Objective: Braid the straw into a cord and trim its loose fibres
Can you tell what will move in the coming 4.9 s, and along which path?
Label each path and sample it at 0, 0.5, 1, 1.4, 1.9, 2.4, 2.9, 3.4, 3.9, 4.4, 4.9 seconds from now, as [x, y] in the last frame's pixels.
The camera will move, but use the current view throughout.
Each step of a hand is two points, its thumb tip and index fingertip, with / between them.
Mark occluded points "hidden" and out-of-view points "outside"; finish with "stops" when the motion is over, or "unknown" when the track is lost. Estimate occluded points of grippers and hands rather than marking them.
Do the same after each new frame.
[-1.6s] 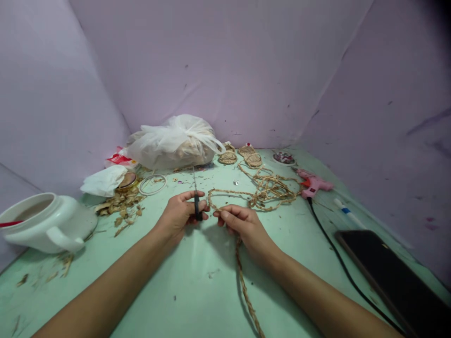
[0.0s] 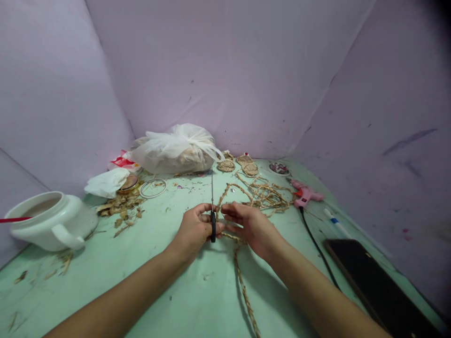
braided straw cord: [223, 232] [225, 235] [228, 241] [246, 224] [244, 225] [243, 226] [238, 205] [238, 210] stops
left hand: [228, 227]/[218, 213] [226, 225]/[217, 206] [230, 229]/[223, 208] [212, 223]/[214, 208] [205, 226]/[212, 207] [199, 229]/[212, 217] [203, 221]/[209, 201] [207, 224]/[213, 202] [203, 227]/[212, 212] [207, 226]/[213, 204] [205, 228]/[213, 214]
right hand: [232, 203]/[225, 207] [219, 228]/[220, 243] [220, 221]/[224, 225] [233, 208]/[235, 208] [230, 213]/[227, 213] [228, 213]/[227, 215] [231, 205]/[229, 209] [230, 210]/[226, 212] [229, 209]/[233, 221] [227, 212]/[233, 226] [228, 212]/[229, 221]

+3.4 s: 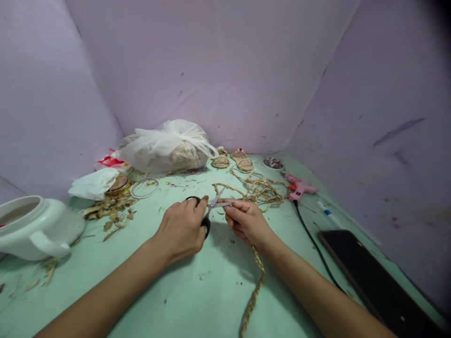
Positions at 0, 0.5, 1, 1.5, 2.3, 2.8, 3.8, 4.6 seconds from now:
braided straw cord: [233, 207] [232, 206] [229, 209] [230, 208] [230, 211] [233, 220] [229, 205] [235, 222]
left hand: [202, 223]/[207, 200] [198, 225]/[206, 210] [202, 224]/[207, 202] [200, 227]/[208, 212] [200, 221]/[206, 203] [201, 224]/[208, 200] [195, 219]/[204, 212] [198, 223]/[207, 200]
right hand: [224, 207]/[220, 209] [224, 206]/[229, 218] [222, 209]/[228, 223] [223, 209]/[224, 219] [224, 206]/[221, 209] [225, 206]/[222, 204] [228, 202]/[226, 203] [224, 207]/[223, 207]

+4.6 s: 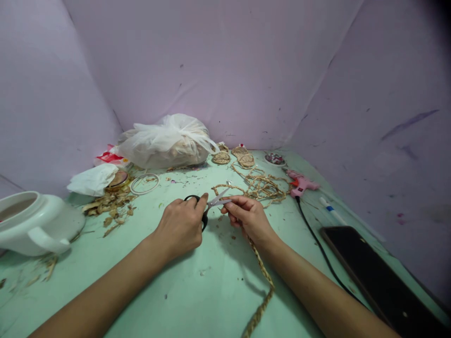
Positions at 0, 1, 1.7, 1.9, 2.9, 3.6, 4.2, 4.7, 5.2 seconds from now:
black-handled scissors: [210, 205] [197, 196] [195, 195] [195, 197] [209, 203] [211, 205] [194, 193] stops
braided straw cord: [236, 218] [207, 226] [210, 218] [210, 219] [239, 222] [240, 224] [211, 218] stops
left hand: [198, 219]/[207, 196] [206, 211]/[201, 197] [208, 206]/[201, 195] [207, 208]/[201, 198] [196, 220]/[207, 196] [191, 223]/[208, 212] [208, 202]/[201, 193] [205, 209]/[200, 193] [204, 210]/[200, 192]
right hand: [225, 203]/[223, 203] [205, 229]/[203, 238] [208, 226]/[208, 224] [208, 227]/[209, 223] [224, 206]/[221, 200] [224, 207]/[223, 207] [212, 221]/[213, 215] [207, 226]/[212, 220] [210, 215]/[213, 219]

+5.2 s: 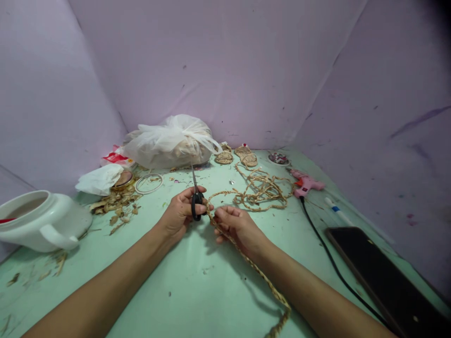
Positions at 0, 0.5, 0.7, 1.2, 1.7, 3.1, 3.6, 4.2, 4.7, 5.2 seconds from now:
black-handled scissors: [196, 191] [198, 191] [203, 197] [211, 206] [212, 206] [189, 188] [182, 186] [190, 187] [214, 204] [210, 202]
braided straw cord: [213, 220] [215, 216] [241, 222] [240, 227] [242, 226] [209, 226] [207, 232] [212, 229] [233, 215] [231, 220]
left hand: [208, 209]/[203, 192] [208, 208]/[205, 192] [204, 214]/[207, 200] [200, 220]/[207, 202] [196, 219]/[208, 199] [202, 197]/[194, 186] [194, 191]/[186, 180] [196, 198]/[194, 189] [195, 218]/[210, 198] [192, 215]/[207, 194]
right hand: [213, 214]/[216, 218] [214, 223]/[213, 220] [230, 205]/[234, 203] [228, 205]/[231, 201] [233, 203]/[236, 201] [216, 222]/[207, 224] [212, 254]/[203, 238] [206, 239]/[205, 233] [227, 204]/[235, 198] [222, 209]/[225, 203]

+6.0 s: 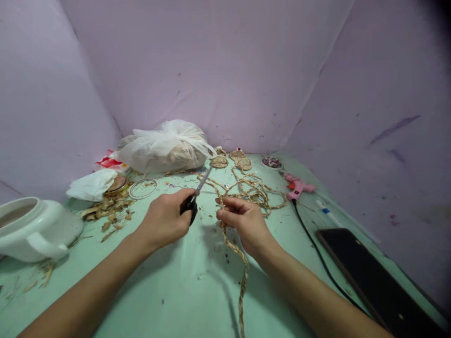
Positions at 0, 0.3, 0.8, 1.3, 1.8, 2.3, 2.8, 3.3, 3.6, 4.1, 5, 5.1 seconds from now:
black-handled scissors: [196, 193] [179, 191] [178, 194] [179, 192] [180, 188] [206, 205] [207, 207] [200, 195] [206, 205] [173, 188] [191, 201] [194, 202]
braided straw cord: [223, 223] [214, 221] [195, 230] [195, 237] [212, 228] [224, 221] [221, 224] [224, 221] [223, 223] [213, 221] [198, 233] [201, 237]
left hand: [191, 210]/[197, 201] [195, 197]/[185, 190] [190, 202]/[185, 192] [191, 205]/[185, 192] [190, 200]/[186, 191] [194, 222]/[201, 204] [194, 225]/[203, 203] [191, 217]/[201, 206] [193, 222]/[203, 203] [185, 191]/[179, 188] [201, 213]/[197, 200] [205, 215]/[198, 202]
right hand: [216, 213]/[217, 202] [209, 228]/[209, 218] [203, 267]/[202, 258] [203, 284]/[208, 272] [205, 225]/[206, 223] [217, 210]/[217, 205] [217, 212]/[212, 206] [217, 208]/[217, 199] [217, 210]/[215, 204] [208, 222]/[207, 215] [197, 239]/[198, 244] [197, 230]/[199, 235]

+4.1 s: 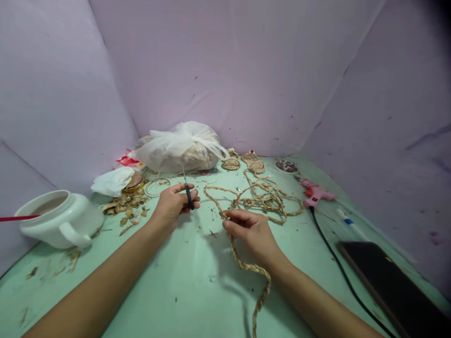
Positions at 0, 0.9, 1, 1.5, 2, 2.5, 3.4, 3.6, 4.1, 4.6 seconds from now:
black-handled scissors: [187, 188] [206, 202] [208, 203] [202, 196] [214, 211] [211, 215] [210, 203] [216, 209] [218, 211] [207, 196]
braided straw cord: [227, 223] [213, 235] [215, 238] [224, 227] [245, 235] [241, 228] [241, 227] [239, 228] [242, 233] [242, 227]
left hand: [200, 192]/[193, 188] [216, 214]/[210, 201] [219, 216]/[212, 203] [210, 207]/[207, 197] [198, 223]/[204, 215] [194, 228]/[198, 222] [197, 218]/[206, 208] [202, 223]/[214, 206] [201, 227]/[215, 214] [204, 216]/[211, 206]
right hand: [222, 224]/[222, 217] [213, 240]/[212, 246] [213, 231]/[213, 236] [218, 228]/[222, 220] [233, 217]/[237, 216] [232, 220]/[230, 217] [234, 211]/[237, 208] [233, 213]/[232, 208] [232, 215]/[229, 220] [235, 211]/[231, 208]

